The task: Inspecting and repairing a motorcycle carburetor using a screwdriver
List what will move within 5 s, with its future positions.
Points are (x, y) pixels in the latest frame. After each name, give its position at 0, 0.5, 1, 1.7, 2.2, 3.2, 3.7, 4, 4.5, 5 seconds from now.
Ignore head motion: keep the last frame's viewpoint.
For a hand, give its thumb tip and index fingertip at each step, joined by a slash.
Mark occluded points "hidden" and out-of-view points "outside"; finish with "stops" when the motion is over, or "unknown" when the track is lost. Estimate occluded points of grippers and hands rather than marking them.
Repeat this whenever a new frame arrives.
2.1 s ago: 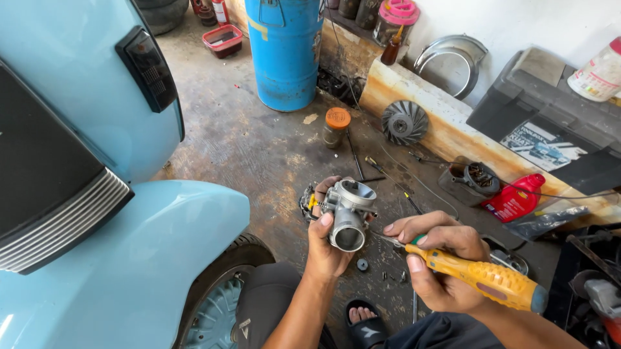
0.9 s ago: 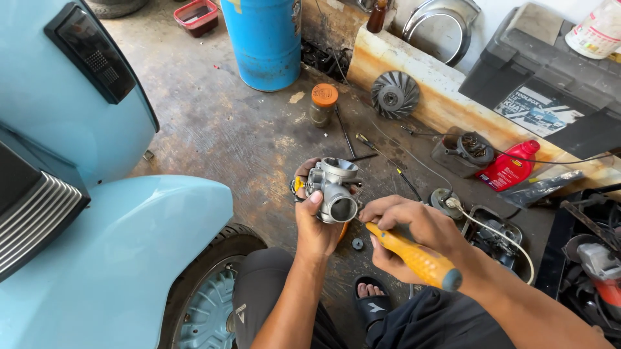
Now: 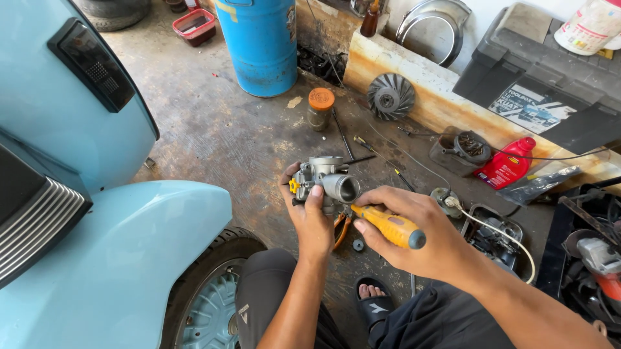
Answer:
silver metal carburetor: (326, 181) (332, 184) (320, 187) (328, 195) (330, 195) (325, 196) (327, 198) (334, 194) (329, 187) (326, 189)
yellow-handled screwdriver: (381, 222) (387, 220) (455, 212) (432, 246) (393, 249) (455, 268) (442, 276) (401, 261) (394, 224) (401, 224)
left hand: (313, 188)/(294, 168) (319, 192)/(297, 171) (300, 190)/(299, 168) (308, 204)/(309, 170) (314, 203)/(304, 173) (310, 206)/(313, 171) (313, 209)/(312, 168) (319, 203)/(310, 173) (319, 199)/(303, 174) (315, 200)/(304, 171)
right hand: (361, 224)/(359, 209) (366, 222)/(370, 209) (423, 211)/(421, 200) (400, 244)/(400, 227) (371, 240)/(375, 224) (411, 251)/(437, 238) (401, 257)/(417, 243) (373, 245)/(385, 235) (372, 221)/(383, 213) (374, 221)/(382, 212)

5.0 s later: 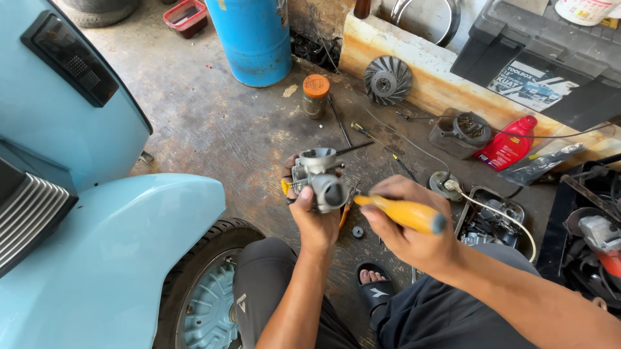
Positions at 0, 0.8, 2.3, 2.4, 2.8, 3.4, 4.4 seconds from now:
yellow-handled screwdriver: (393, 209) (417, 240) (385, 229) (382, 227) (378, 235) (393, 243) (405, 249)
right hand: (365, 208)/(374, 198) (379, 228)/(394, 215) (360, 228)/(365, 212) (354, 228)/(364, 209) (353, 228)/(359, 214) (366, 230)/(374, 226) (374, 239)/(390, 231)

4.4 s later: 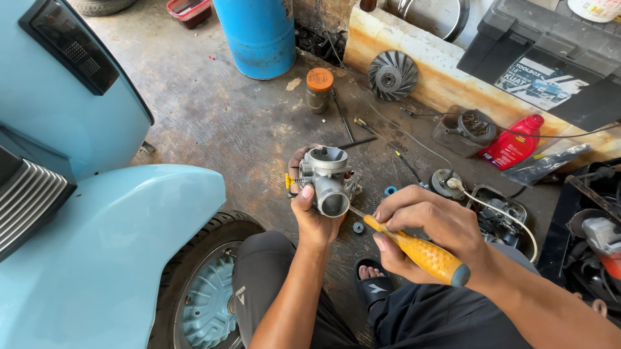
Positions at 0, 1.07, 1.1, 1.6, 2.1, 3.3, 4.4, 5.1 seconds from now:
silver metal carburetor: (326, 178) (333, 174) (335, 176) (333, 176) (336, 178) (348, 178) (352, 160) (356, 160)
yellow-handled screwdriver: (408, 245) (389, 240) (393, 241) (453, 233) (433, 236) (423, 119) (428, 133) (407, 144)
left hand: (308, 189)/(308, 150) (323, 188)/(309, 154) (324, 188)/(311, 153) (315, 182)/(319, 147) (317, 186)/(322, 149) (332, 189)/(325, 159) (383, 189)/(327, 159) (382, 186)/(339, 152)
right hand: (377, 235)/(394, 227) (372, 240)/(377, 220) (374, 243)/(378, 221) (421, 226)/(444, 214) (406, 235)/(422, 221) (422, 145)/(407, 156) (415, 147)/(410, 145) (398, 162)/(410, 185)

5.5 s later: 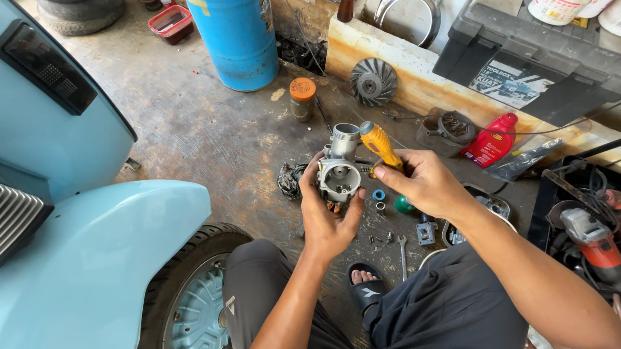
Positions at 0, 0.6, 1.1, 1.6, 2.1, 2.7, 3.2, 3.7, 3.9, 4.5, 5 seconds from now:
yellow-handled screwdriver: (382, 150) (384, 152) (389, 147) (394, 158) (391, 178) (385, 152) (388, 150) (396, 160) (387, 158) (391, 148) (397, 154)
left hand: (365, 193)/(320, 162) (365, 195)/(323, 164) (361, 195)/(327, 167) (362, 195)/(326, 167) (364, 194)/(322, 169) (364, 196)/(325, 173) (366, 198)/(327, 174) (362, 197)/(323, 172) (366, 197)/(325, 173) (366, 198)/(329, 175) (366, 196)/(325, 171)
right hand: (377, 173)/(388, 187) (376, 179)/(379, 184) (379, 181)/(376, 172) (372, 185)/(377, 170) (371, 184)/(377, 173) (378, 169)/(382, 186) (378, 182)/(379, 182) (377, 182)/(380, 173) (379, 172)/(392, 192) (380, 182)/(378, 181) (380, 172)/(385, 176)

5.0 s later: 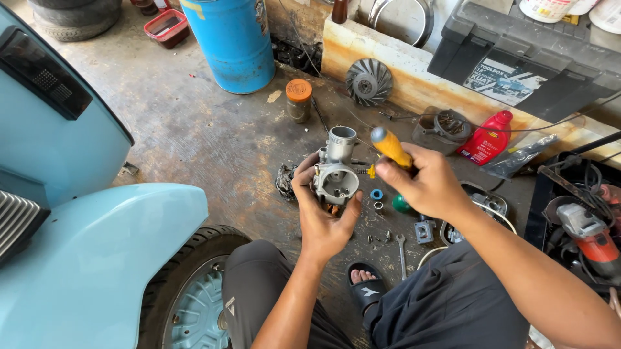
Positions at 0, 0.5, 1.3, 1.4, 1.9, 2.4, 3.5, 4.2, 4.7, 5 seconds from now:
yellow-handled screwdriver: (394, 151) (385, 149) (392, 155) (393, 152) (388, 173) (394, 157) (399, 152) (393, 154) stops
right hand: (377, 169)/(383, 173) (376, 164)/(391, 182) (381, 170)/(388, 190) (381, 163)/(389, 187) (379, 181)/(384, 172) (377, 169)/(386, 190) (386, 165)/(396, 179) (373, 189)/(380, 170) (381, 173)/(391, 192) (381, 178)/(390, 191)

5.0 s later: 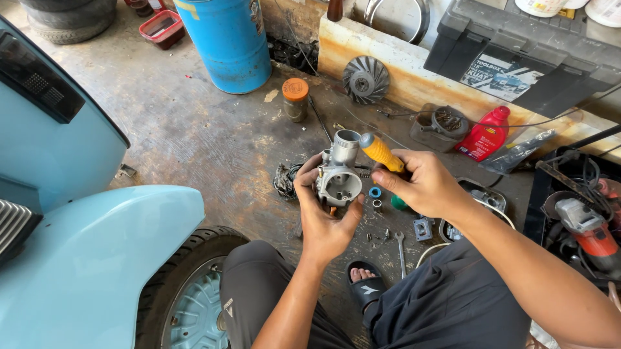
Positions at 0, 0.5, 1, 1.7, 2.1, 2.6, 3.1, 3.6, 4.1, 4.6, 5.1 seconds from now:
right hand: (375, 176)/(384, 189) (377, 173)/(389, 188) (370, 185)/(375, 169) (374, 179)/(379, 176) (379, 174)/(389, 190) (375, 183)/(383, 178) (378, 172)/(384, 188) (373, 171)/(377, 175) (372, 188)/(373, 169) (370, 179)/(377, 188) (376, 170)/(385, 188)

